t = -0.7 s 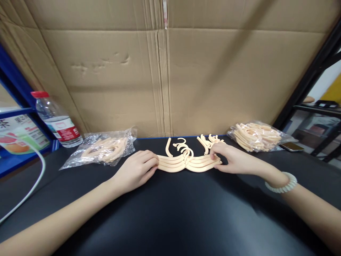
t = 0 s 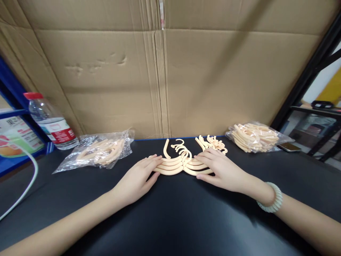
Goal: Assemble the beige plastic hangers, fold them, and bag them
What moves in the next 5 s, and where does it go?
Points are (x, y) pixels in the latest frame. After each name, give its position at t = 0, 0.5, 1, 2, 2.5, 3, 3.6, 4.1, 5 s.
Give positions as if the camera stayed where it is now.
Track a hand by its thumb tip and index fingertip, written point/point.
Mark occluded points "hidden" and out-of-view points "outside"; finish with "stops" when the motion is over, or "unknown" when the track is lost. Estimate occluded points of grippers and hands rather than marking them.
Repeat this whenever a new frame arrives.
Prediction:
beige plastic hanger arm: (165, 149) (165, 149) (165, 149) (165, 149) (165, 149) (165, 149) (165, 148) (160, 140) (161, 173)
beige plastic hanger hook: (178, 142) (178, 142) (178, 142) (178, 142) (178, 142) (178, 142) (178, 142) (187, 123) (201, 166)
left hand: (157, 173)/(164, 162) (158, 172)/(165, 164) (157, 173)/(165, 165) (154, 175)/(161, 179) (155, 174)/(161, 179) (153, 164)/(159, 161) (169, 146)/(166, 141) (163, 139)/(162, 137) (167, 167)/(161, 166)
right hand: (197, 176)/(192, 162) (200, 171)/(196, 165) (201, 171)/(196, 163) (216, 175)/(217, 178) (217, 171)/(219, 176) (212, 153)/(212, 159) (176, 144)/(176, 141) (187, 127)/(188, 129) (193, 172)/(192, 160)

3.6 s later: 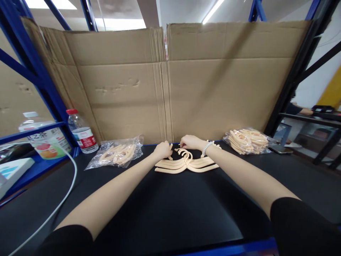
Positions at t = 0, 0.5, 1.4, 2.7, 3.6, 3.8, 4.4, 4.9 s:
beige plastic hanger arm: (170, 151) (165, 143) (167, 167) (170, 167) (171, 168) stops
beige plastic hanger hook: (180, 146) (187, 129) (196, 159) (198, 159) (193, 159) (192, 161) stops
left hand: (173, 149)/(171, 145) (168, 143)/(168, 142) (172, 163)/(167, 163) (175, 165)/(169, 163) (174, 170)/(171, 167) (175, 171)/(172, 168) (176, 173)/(174, 171) (177, 172)/(174, 170)
right hand: (179, 148)/(179, 145) (188, 132)/(188, 134) (191, 165)/(191, 158) (191, 164)/(195, 162) (191, 169)/(186, 171) (188, 170)/(185, 173) (187, 169)/(186, 171) (186, 171)/(189, 171)

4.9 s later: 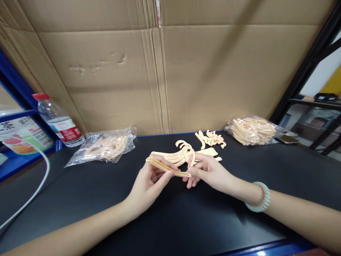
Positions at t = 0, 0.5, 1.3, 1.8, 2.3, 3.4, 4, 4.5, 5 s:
beige plastic hanger arm: (167, 169) (165, 167) (160, 165) (161, 164) (159, 162) (156, 165) (156, 168) (157, 167) (158, 163)
beige plastic hanger hook: (191, 159) (191, 158) (178, 153) (178, 151) (176, 150) (170, 164) (169, 170) stops
beige plastic hanger arm: (201, 141) (201, 141) (201, 139) (201, 139) (207, 128) (192, 152) (191, 157) (189, 158) (185, 162)
left hand: (174, 171)/(170, 168) (173, 165)/(167, 161) (183, 174)/(178, 173) (182, 173)/(178, 171) (182, 171)/(177, 169) (183, 177)/(177, 174) (185, 180)/(179, 178) (185, 182)/(179, 178) (183, 180)/(178, 176)
right hand: (185, 168)/(188, 168) (185, 169)/(189, 171) (201, 143)/(197, 141) (203, 145)/(200, 148) (209, 128)/(207, 127) (184, 171)/(182, 168) (184, 173)/(180, 172) (183, 174)/(179, 172) (182, 176)/(179, 178)

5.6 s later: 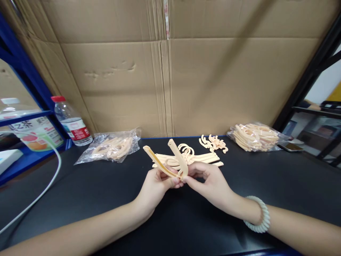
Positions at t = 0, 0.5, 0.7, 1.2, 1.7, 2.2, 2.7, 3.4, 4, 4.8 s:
beige plastic folding hanger: (189, 164) (189, 164) (189, 164) (189, 164) (189, 164) (189, 164) (188, 164) (177, 155) (186, 149) (186, 147)
beige plastic hanger arm: (160, 164) (159, 165) (156, 163) (169, 157) (172, 171) (172, 174) (174, 172) (164, 163) (176, 155) (176, 153)
beige plastic hanger hook: (176, 159) (178, 152) (174, 148) (194, 140) (192, 149) (190, 152) (188, 152) (177, 146) (187, 141) (186, 139)
beige plastic hanger arm: (180, 159) (196, 158) (201, 161) (208, 161) (208, 169) (206, 174) (200, 172) (185, 162) hidden hidden
stack of beige plastic hangers: (188, 159) (188, 159) (188, 159) (188, 159) (188, 159) (188, 159) (187, 157) (176, 150) (185, 145) (185, 144)
left hand: (186, 178)/(180, 176) (185, 176)/(180, 174) (179, 169)/(176, 166) (162, 155)/(159, 149) (158, 168)/(158, 168) (158, 171)/(156, 174) (179, 193)/(181, 165) (174, 179)/(167, 155) (186, 168)/(180, 149) (178, 152)/(177, 144)
right hand: (182, 179)/(181, 179) (185, 172)/(187, 169) (194, 168)/(194, 165) (212, 163)/(216, 160) (215, 169)/(217, 166) (212, 175)/(218, 173) (197, 170)/(199, 157) (180, 162)/(182, 147) (190, 154)/(192, 142) (189, 153)/(191, 142)

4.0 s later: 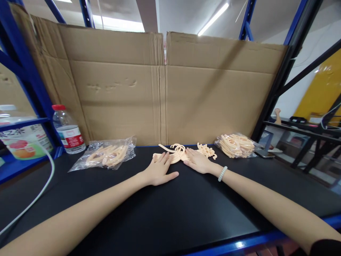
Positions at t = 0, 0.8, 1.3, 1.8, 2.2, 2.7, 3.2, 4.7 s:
beige plastic hanger arm: (170, 162) (170, 161) (169, 161) (166, 161) (166, 163) (161, 162) (161, 162) (162, 166)
left hand: (179, 173)/(173, 157) (172, 159)/(171, 152) (171, 161)/(168, 152) (168, 161)/(165, 152) (166, 166)/(170, 157) (167, 177)/(171, 177) (164, 177)/(169, 172) (161, 170)/(165, 165)
right hand: (183, 161)/(184, 151) (181, 160)/(184, 150) (181, 161)/(181, 151) (182, 160)/(182, 150) (184, 163)/(181, 155) (190, 175)/(186, 177) (191, 178)/(186, 178) (208, 149)/(203, 150)

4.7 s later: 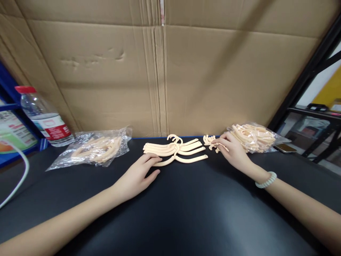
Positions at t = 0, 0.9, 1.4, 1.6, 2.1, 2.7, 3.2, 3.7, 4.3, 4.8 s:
beige plastic hanger hook: (175, 146) (169, 139) (168, 133) (167, 132) (165, 136) (165, 140) (167, 142) (168, 146) (168, 138) (169, 132)
small beige plastic clip: (218, 144) (212, 135) (220, 148) (218, 147) (217, 146) (213, 150) (212, 151) (214, 151) stops
left hand: (158, 169)/(164, 162) (154, 164)/(157, 162) (155, 164)/(160, 158) (155, 163)/(159, 158) (155, 164)/(160, 160) (155, 164)/(160, 161) (155, 164)/(161, 163) (155, 165)/(161, 164) (155, 165)/(162, 163) (156, 165)/(165, 160)
right hand: (218, 143)/(211, 144) (213, 151)/(218, 151) (207, 156)/(206, 153) (207, 157)/(211, 157) (210, 152)/(210, 152) (208, 157)/(209, 161) (206, 160)/(210, 164) (206, 160)/(211, 162) (204, 161)/(210, 160) (205, 156)/(207, 158)

